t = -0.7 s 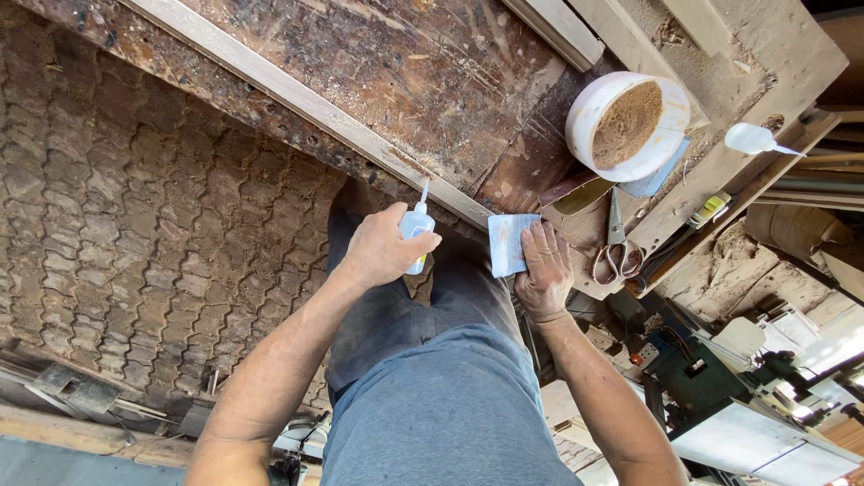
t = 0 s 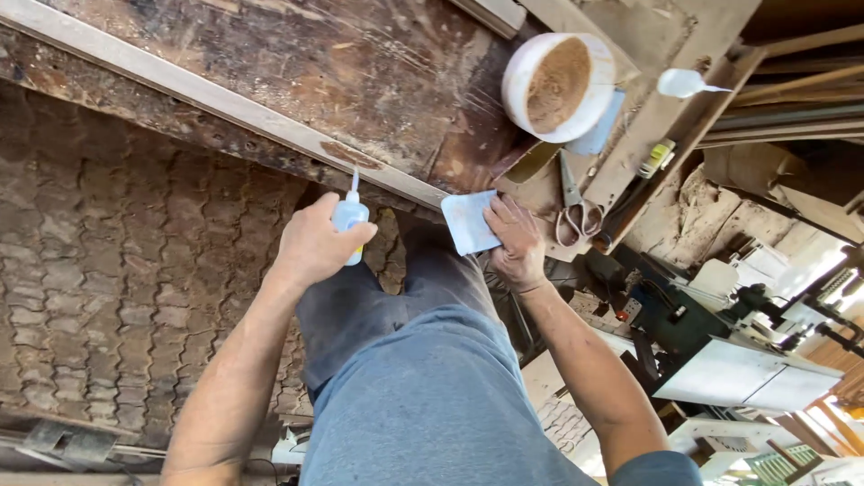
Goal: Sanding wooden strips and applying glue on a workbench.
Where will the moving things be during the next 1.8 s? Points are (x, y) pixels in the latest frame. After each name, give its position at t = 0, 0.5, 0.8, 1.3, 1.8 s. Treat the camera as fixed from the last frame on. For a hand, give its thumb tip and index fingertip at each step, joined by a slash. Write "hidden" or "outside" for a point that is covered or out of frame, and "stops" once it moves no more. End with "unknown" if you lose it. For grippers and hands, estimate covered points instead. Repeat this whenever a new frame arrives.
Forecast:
small glue bottle with nozzle: (350, 223) (354, 230) (397, 180) (517, 97) (489, 38)
light blue sandpaper sheet: (471, 221) (603, 192) (607, 167) stops
long wooden strip with brown patch: (203, 94) (203, 94) (203, 94) (203, 94) outside
left hand: (372, 228)/(344, 224) (369, 252)/(341, 237) (419, 205)/(403, 163) (519, 115)/(528, 88) (361, 203)/(344, 178)
right hand: (503, 239)/(488, 210) (572, 202)/(580, 197) (428, 249)/(435, 219) (449, 251)/(473, 220) (421, 198)/(426, 194)

